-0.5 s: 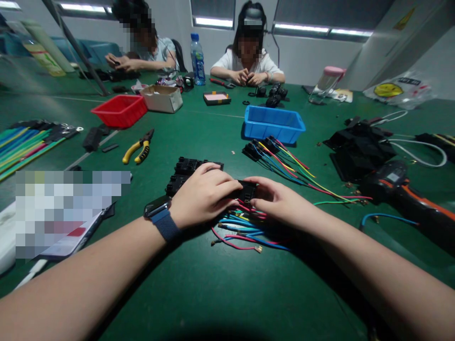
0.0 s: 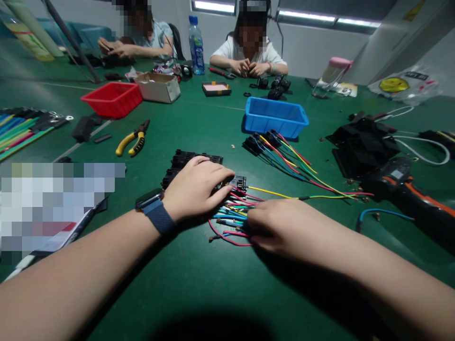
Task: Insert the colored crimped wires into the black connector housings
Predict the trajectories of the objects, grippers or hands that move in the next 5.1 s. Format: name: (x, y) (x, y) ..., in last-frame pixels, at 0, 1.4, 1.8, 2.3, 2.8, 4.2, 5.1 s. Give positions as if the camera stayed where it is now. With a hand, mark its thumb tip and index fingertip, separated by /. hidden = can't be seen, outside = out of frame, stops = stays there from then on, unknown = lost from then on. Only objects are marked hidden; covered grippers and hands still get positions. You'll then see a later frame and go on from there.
blue crimped wire: hidden (256, 185) (254, 185) (254, 186) (253, 188) (311, 191) (310, 192)
left hand: (232, 189)/(236, 177) (232, 194)/(236, 184) (233, 194)/(237, 184) (231, 196)/(240, 189) (230, 196)/(241, 190) (233, 193)/(234, 179) (233, 194)/(231, 184)
right hand: (258, 236)/(259, 236) (258, 189)/(260, 194) (259, 191)/(257, 193) (260, 195)/(256, 194) (259, 194)/(255, 196) (252, 200)/(241, 189) (250, 200)/(252, 199)

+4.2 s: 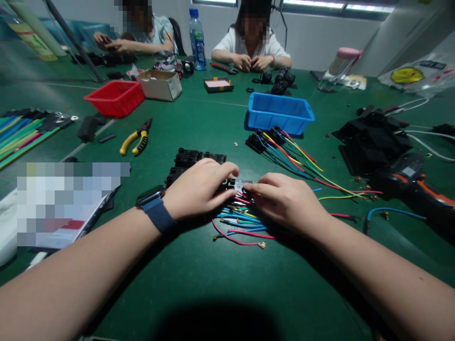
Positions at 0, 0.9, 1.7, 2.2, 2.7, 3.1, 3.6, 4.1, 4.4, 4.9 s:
black connector housing: (242, 189) (244, 189) (245, 182) stops
yellow crimped wire: (330, 198) (330, 198) (331, 198) (331, 195) (284, 192) stops
blue crimped wire: (317, 190) (316, 191) (316, 193) (293, 186) (268, 178) stops
red crimped wire: hidden hidden hidden hidden hidden hidden hidden hidden (266, 191) (285, 175)
left hand: (236, 192)/(237, 178) (237, 193)/(234, 183) (219, 186)/(221, 188) (226, 192)/(228, 189) (225, 187)/(227, 188) (224, 183)/(228, 182) (227, 189)/(227, 190) (227, 188)/(232, 184) (218, 186)/(231, 178) (219, 188)/(233, 179)
right hand: (255, 199)/(244, 188) (254, 199)/(256, 198) (262, 190)/(257, 186) (267, 183)/(254, 178) (291, 178)/(276, 184) (264, 203)/(260, 203) (262, 212)/(261, 212) (263, 207)/(259, 208) (270, 198)/(257, 190) (292, 164)/(298, 158)

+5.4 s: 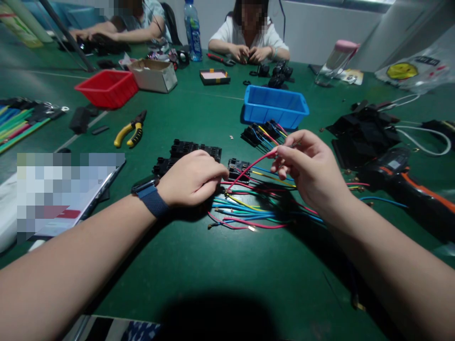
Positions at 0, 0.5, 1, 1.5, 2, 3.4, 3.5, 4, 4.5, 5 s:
black connector housing: (239, 170) (239, 170) (239, 170) (239, 170) (239, 171) (240, 183) stops
red crimped wire: (256, 162) (250, 168) (254, 162) (258, 164) (274, 153) (255, 178) (255, 178) (255, 178) (294, 169) (295, 170)
left hand: (218, 181)/(226, 180) (221, 185)/(225, 185) (227, 186)/(226, 185) (230, 183)/(230, 179) (227, 180)/(237, 170) (233, 188)/(231, 177) (234, 189)/(232, 177) unknown
right hand: (277, 150)/(288, 148) (270, 153)/(281, 150) (277, 148)/(284, 146) (285, 139)/(282, 147) (270, 159)/(267, 153) (254, 181)/(249, 182) (254, 180)/(248, 179) (252, 178)/(246, 178) (250, 182)/(245, 181) (250, 183)/(244, 181)

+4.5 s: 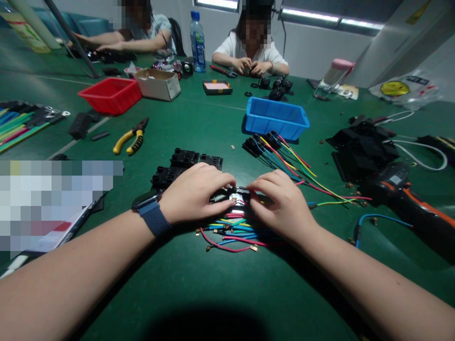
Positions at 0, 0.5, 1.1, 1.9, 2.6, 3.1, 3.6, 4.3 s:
red crimped wire: (297, 184) (298, 185) (296, 184) (296, 183) (295, 182) (294, 182) (294, 185) (278, 194)
left hand: (235, 203)/(234, 188) (234, 202)/(232, 193) (234, 202)/(230, 195) (232, 199)/(231, 191) (233, 201)/(232, 192) (231, 202)/(234, 197) (230, 204)/(235, 200) (230, 197)/(231, 193)
right hand: (253, 195)/(247, 194) (253, 197)/(246, 194) (252, 198)/(242, 194) (250, 199)/(242, 194) (251, 199)/(241, 193) (247, 201)/(241, 193) (246, 203)/(241, 194) (248, 227)/(252, 226)

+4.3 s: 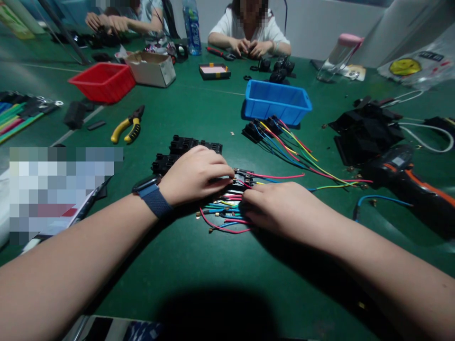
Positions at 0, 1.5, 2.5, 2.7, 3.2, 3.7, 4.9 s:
yellow crimped wire: (323, 188) (257, 180) hidden hidden (259, 187) hidden (344, 201)
red crimped wire: (279, 177) (256, 171) (250, 168) (250, 172) (252, 173) (251, 176) hidden
left hand: (230, 182)/(232, 178) (223, 190)/(223, 186) (228, 180)/(235, 172) (227, 181)/(233, 177) (226, 177)/(234, 177) (226, 179)/(232, 177) (224, 171)/(231, 167)
right hand: (248, 209)/(252, 208) (263, 187)/(260, 173) (261, 182)/(252, 178) (261, 182)/(257, 187) (267, 179)/(255, 183) (251, 192)/(258, 188) (254, 180)/(251, 174)

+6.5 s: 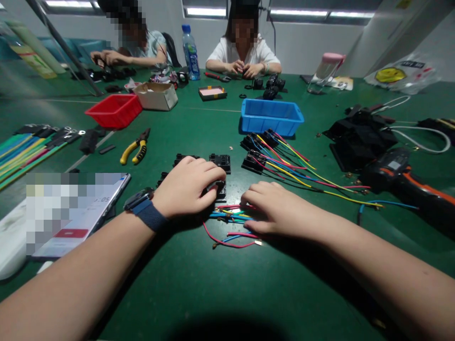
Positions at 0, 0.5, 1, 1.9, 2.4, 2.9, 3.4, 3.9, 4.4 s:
black connector housing: (219, 190) (227, 191) (227, 189) (224, 190) (224, 190) (224, 190) (227, 191) (238, 191) (246, 187)
red crimped wire: (225, 244) (225, 244) (225, 244) (221, 230) (239, 180) (238, 185) (289, 196) (287, 169) (285, 166)
left hand: (216, 189)/(221, 184) (221, 188)/(231, 182) (220, 184)/(228, 180) (214, 179)/(222, 177) (213, 177)/(221, 176) (214, 178)/(221, 177) (216, 194)/(228, 184) (231, 195)/(236, 180) (241, 192)/(244, 180)
right hand: (247, 224)/(246, 211) (248, 219)/(247, 213) (253, 208)/(249, 209) (256, 237)/(247, 239) (255, 198)/(243, 196) (252, 201)/(243, 199) (278, 156)/(274, 159) (255, 176)/(259, 179) (254, 179)/(256, 179)

